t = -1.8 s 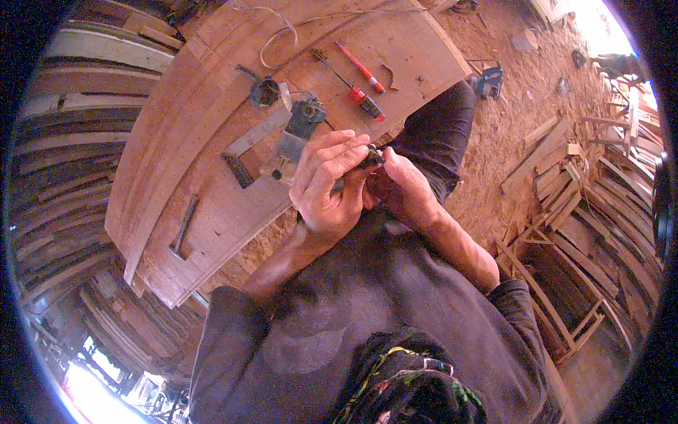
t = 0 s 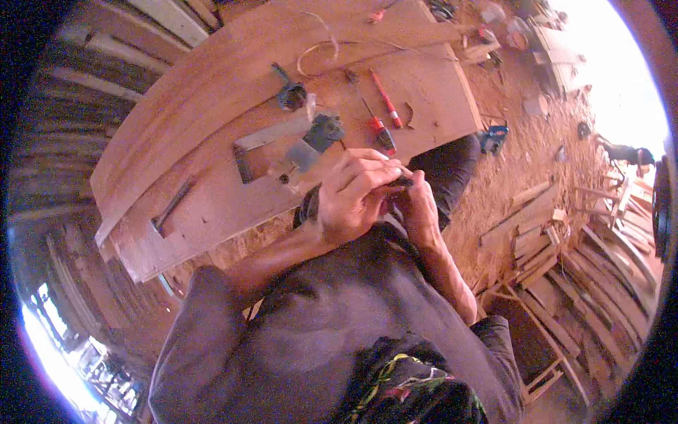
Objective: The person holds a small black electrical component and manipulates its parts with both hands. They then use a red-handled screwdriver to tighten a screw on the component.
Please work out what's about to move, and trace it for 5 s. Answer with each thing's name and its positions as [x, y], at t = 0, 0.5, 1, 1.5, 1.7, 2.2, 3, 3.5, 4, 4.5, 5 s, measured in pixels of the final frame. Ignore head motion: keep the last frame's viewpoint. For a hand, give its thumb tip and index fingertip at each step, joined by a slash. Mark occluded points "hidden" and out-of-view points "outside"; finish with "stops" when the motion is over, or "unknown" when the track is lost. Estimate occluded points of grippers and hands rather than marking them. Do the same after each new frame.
small black electrical switch component: [402, 181] [400, 173] [398, 177] [394, 174] [393, 172] [386, 167] [388, 171] [389, 157] [388, 160] [389, 170] [393, 174]
left hand: [389, 183]/[394, 173] [394, 180]/[398, 168] [389, 182]/[397, 169] [383, 178]/[391, 165] [387, 175]/[390, 163] [384, 169]/[382, 156] [382, 172]/[387, 161] [388, 165]/[381, 146] [387, 169]/[382, 155] [387, 175]/[392, 163] [386, 179]/[391, 167]
right hand: [414, 173]/[378, 168] [417, 164]/[398, 169] [413, 167]/[394, 175] [405, 168]/[389, 171] [405, 164]/[389, 171] [401, 173]/[399, 160] [404, 167]/[390, 176] [389, 178]/[400, 156] [384, 180]/[395, 153] [387, 185]/[394, 156] [388, 186]/[403, 162]

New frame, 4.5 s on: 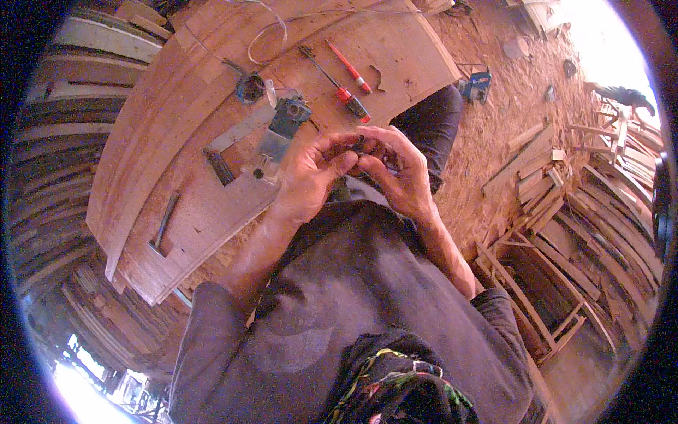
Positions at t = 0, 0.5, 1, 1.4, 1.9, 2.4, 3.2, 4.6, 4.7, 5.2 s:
small black electrical switch component: [358, 146] [362, 150] [363, 148] [361, 147] [363, 156] [358, 154] [366, 169] [366, 158] [368, 163] [368, 157]
left hand: [355, 153]/[360, 138] [355, 157]/[360, 143] [354, 156]/[358, 142] [355, 155]/[360, 143] [356, 163]/[357, 149] [361, 167]/[354, 145] [364, 179]/[365, 159] [363, 169]/[363, 150] stops
right hand: [358, 163]/[360, 130] [358, 164]/[372, 135] [361, 162]/[374, 135] [360, 164]/[366, 129] [360, 164]/[370, 141] [361, 171]/[382, 156] [364, 179]/[374, 157] [360, 179]/[376, 144] [360, 179]/[379, 148] [359, 174]/[385, 151]

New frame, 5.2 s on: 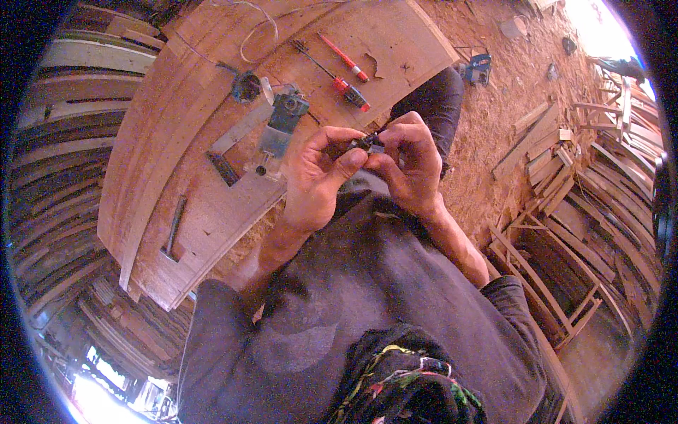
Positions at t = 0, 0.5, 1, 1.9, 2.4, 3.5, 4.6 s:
small black electrical switch component: [366, 143] [366, 143] [365, 151] [364, 149] [352, 140] [355, 143] [346, 132]
left hand: [361, 154]/[360, 135] [359, 155]/[360, 139] [361, 161]/[360, 143] [359, 162]/[358, 141] [361, 153]/[346, 125] [350, 149]/[346, 132] [354, 135]/[343, 122]
right hand: [358, 161]/[383, 135] [361, 162]/[375, 132] [359, 167]/[382, 140] [357, 169]/[374, 138] [368, 151]/[374, 125] [365, 158]/[372, 138] [380, 128]/[366, 122]

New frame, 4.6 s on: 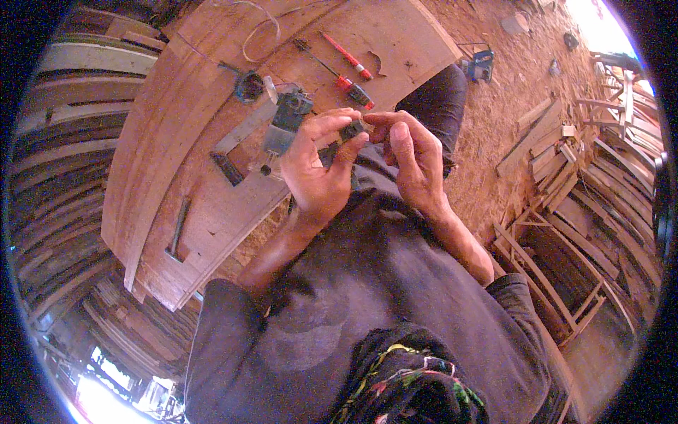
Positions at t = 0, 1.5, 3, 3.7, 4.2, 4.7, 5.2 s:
small black electrical switch component: [352, 130] hidden [386, 97] [380, 136] [368, 110] [338, 102] [324, 99]
left hand: [359, 133]/[348, 121] [343, 150]/[354, 91] [387, 112]/[383, 77] [305, 115]/[292, 104] [307, 91]/[304, 82] [307, 102]/[305, 92] [310, 104]/[304, 97]
right hand: [386, 126]/[371, 120] [436, 97]/[434, 80] [401, 107]/[388, 88] [381, 140]/[375, 124] [370, 108]/[366, 106] [344, 100]/[341, 101] [328, 102]/[331, 98]

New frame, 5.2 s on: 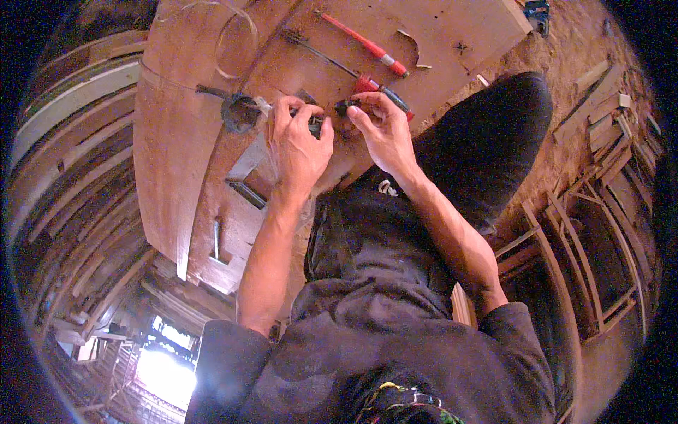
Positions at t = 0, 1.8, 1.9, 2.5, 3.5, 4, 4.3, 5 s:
small black electrical switch component: [345, 107] [322, 110] [322, 110] [310, 93] [310, 99] [314, 105] [315, 101] [319, 100]
left hand: [326, 122]/[316, 113] [317, 115]/[316, 101] [318, 116]/[317, 100] [317, 100]/[308, 88] [315, 105]/[308, 92] [320, 113]/[315, 101] [320, 108]/[314, 99] [323, 108]/[315, 99]
right hand: [350, 112]/[355, 102] [332, 105]/[342, 102] [332, 105]/[342, 103] [339, 74]/[344, 72] [329, 46]/[330, 38] [353, 117]/[353, 116] [349, 117]/[346, 118] [339, 121]/[335, 118]

